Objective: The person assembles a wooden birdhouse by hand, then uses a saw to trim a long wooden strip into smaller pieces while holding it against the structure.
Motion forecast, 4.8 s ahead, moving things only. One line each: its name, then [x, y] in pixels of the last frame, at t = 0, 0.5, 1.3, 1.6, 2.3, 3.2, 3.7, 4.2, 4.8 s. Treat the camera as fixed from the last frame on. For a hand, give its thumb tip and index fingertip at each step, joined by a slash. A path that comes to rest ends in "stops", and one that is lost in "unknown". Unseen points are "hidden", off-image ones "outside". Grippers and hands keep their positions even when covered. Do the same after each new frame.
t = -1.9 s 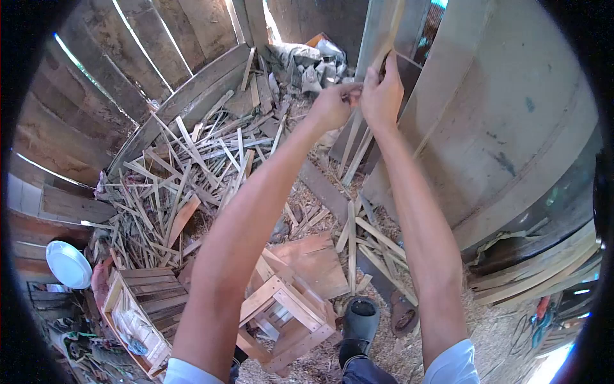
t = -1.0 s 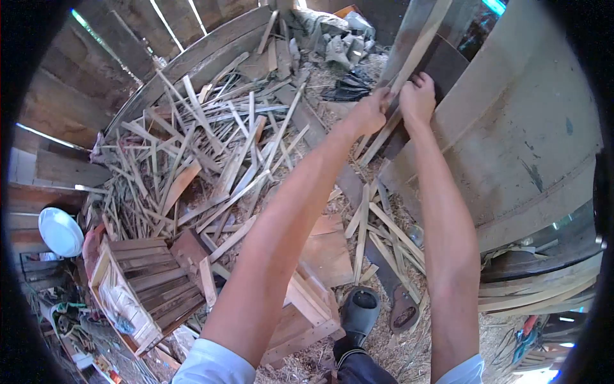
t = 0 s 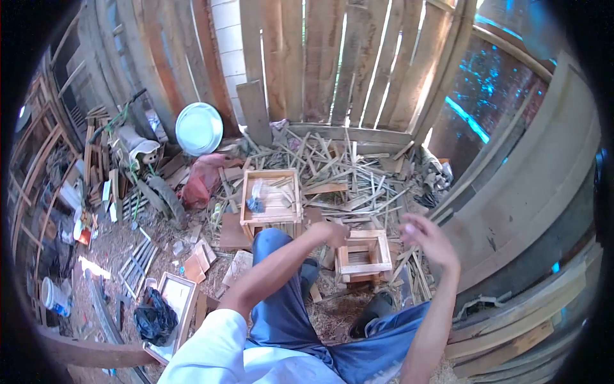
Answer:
left hand: [343, 242]/[344, 237] [362, 229]/[362, 221] [308, 250]/[309, 257] [245, 321]/[255, 326] [117, 301]/[124, 300] [144, 355]/[154, 356] [129, 328]/[136, 326] [65, 228]/[69, 230] [83, 259]/[87, 266]
right hand: [409, 224]/[404, 216] [386, 234]/[388, 226] [449, 209]/[447, 212] [423, 191]/[424, 197] [261, 153]/[264, 162] [261, 188]/[270, 191] [164, 171]/[175, 173] [101, 148]/[104, 151] [124, 148]/[123, 150]

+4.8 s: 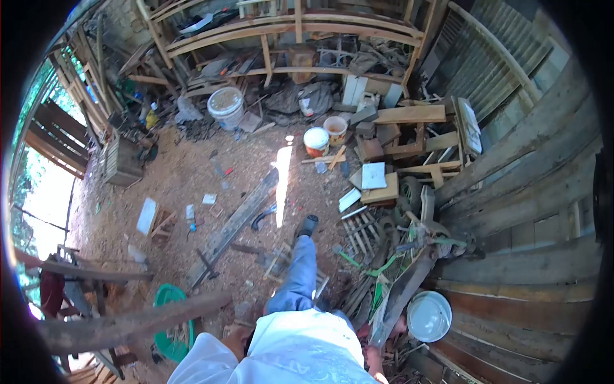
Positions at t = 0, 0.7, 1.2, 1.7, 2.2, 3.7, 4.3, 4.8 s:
short wide wooden plank: [326, 159] [326, 159] [326, 159] [326, 159] [326, 159] [326, 159] [335, 161] [345, 156]
short narrow wooden slat: [337, 157] [337, 157] [337, 157] [337, 157] [337, 157] [337, 157] [340, 157] [364, 148]
left hand: [254, 324]/[252, 328] [283, 117]/[286, 123] [254, 190]/[251, 194] [321, 114]/[323, 117] [305, 125]/[304, 126] [332, 156]/[331, 156] [336, 161]/[337, 159] [351, 143]/[348, 145]
right hand: [366, 343]/[363, 343] [367, 200]/[366, 203] [356, 246]/[355, 247] [362, 198]/[361, 202] [338, 203]/[336, 204] [329, 192]/[329, 195] [322, 163]/[328, 168] [337, 155]/[341, 158]

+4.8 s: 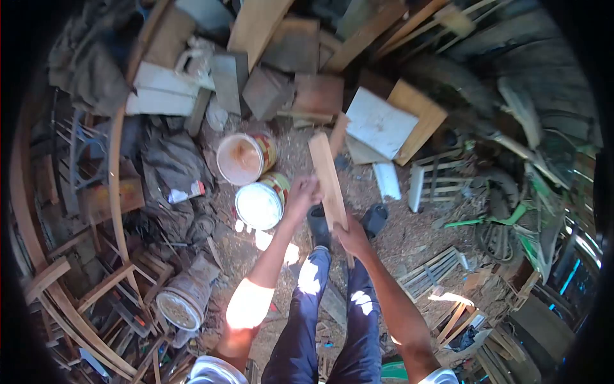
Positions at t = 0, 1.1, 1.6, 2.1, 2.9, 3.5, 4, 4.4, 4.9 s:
short wide wooden plank: [328, 184] [483, 342] [504, 343] [519, 343] [515, 355] [526, 360] [547, 338] [550, 332] [549, 333]
short narrow wooden slat: [335, 142] [507, 331] [520, 342] [535, 341] [525, 347] [531, 347] [553, 325] [553, 315] [547, 312]
left hand: [315, 177]/[314, 178] [485, 366]/[493, 351] [503, 368]/[520, 350] [524, 364]/[528, 359] [522, 360]/[522, 361] [530, 357]/[532, 355] [548, 341]/[551, 338] [548, 334]/[546, 335] [544, 333]/[543, 332]
right hand: [334, 220]/[339, 207] outside/[468, 368] [483, 376]/[487, 369] [503, 366]/[509, 364] [506, 368]/[507, 369] [520, 370]/[523, 368] [538, 351]/[541, 348] [543, 343]/[549, 336] [546, 340]/[552, 332]

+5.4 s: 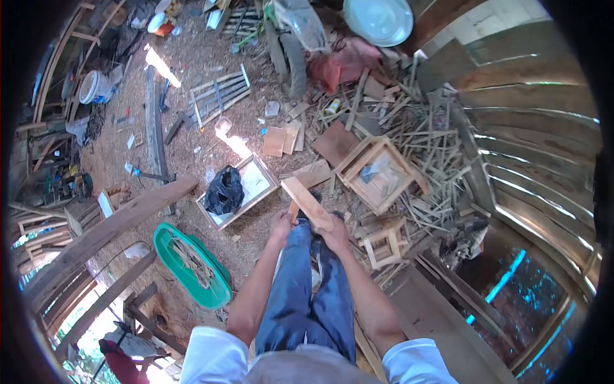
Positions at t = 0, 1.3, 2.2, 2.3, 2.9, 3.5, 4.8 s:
wooden birdhouse frame: [384, 245] [384, 245] [384, 245] [384, 245] [384, 241] [373, 238] [389, 226]
short wide wooden plank: [307, 204] [304, 146] [312, 149] [312, 149] hidden hidden hidden
short narrow wooden slat: [294, 209] [308, 135] [308, 135] [308, 135] hidden hidden hidden
left hand: [291, 209]/[295, 208] [305, 172]/[306, 164] [316, 209]/[313, 203] [325, 210]/[324, 205] [383, 241]/[381, 230] [376, 238]/[376, 228] [395, 247]/[398, 242]
right hand: [317, 226]/[328, 212] [310, 171]/[310, 158] [328, 228]/[333, 221] [333, 233]/[337, 229] [391, 265]/[395, 268] [380, 259]/[382, 259] [396, 254]/[393, 248]

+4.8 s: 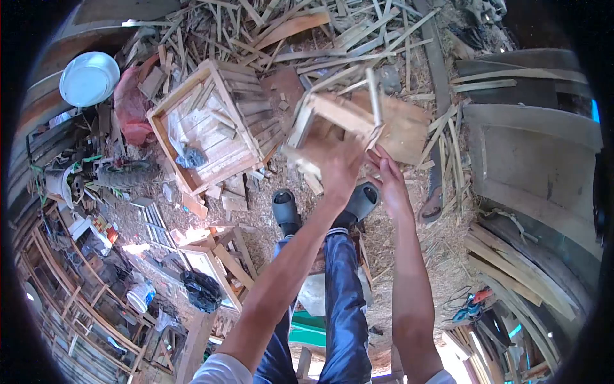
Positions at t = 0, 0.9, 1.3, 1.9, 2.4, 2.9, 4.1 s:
wooden birdhouse frame: [334, 127] [381, 150] [405, 177] [411, 175] [385, 151] [352, 135] [396, 122]
left hand: [363, 152]/[357, 137] [354, 174]/[355, 154] [387, 218]/[395, 204] [385, 187]/[379, 169] [344, 137]/[341, 129] [304, 128]/[311, 122] [365, 138]/[359, 121]
right hand: [385, 155]/[378, 146] [410, 187]/[410, 182] [440, 201]/[431, 196] [439, 203]/[427, 198] [417, 160]/[387, 151] [372, 177]/[379, 165] [414, 154]/[425, 140]

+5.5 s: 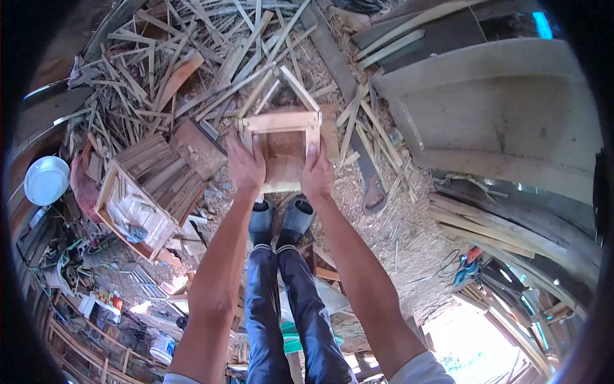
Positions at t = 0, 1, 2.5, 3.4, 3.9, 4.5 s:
long thin wooden strip: [427, 18] [427, 18] [382, 126] [304, 185] [298, 202] [298, 196]
left hand: [256, 134]/[231, 124] [255, 96]/[230, 87] [346, 57]/[359, 69] [272, 173]/[277, 175] [284, 193]/[282, 175] [273, 197]/[274, 179]
right hand: [310, 144]/[321, 132] [407, 75]/[417, 66] [487, 211]/[478, 199] [344, 239]/[368, 229] [301, 235]/[302, 219] [304, 234]/[307, 218]

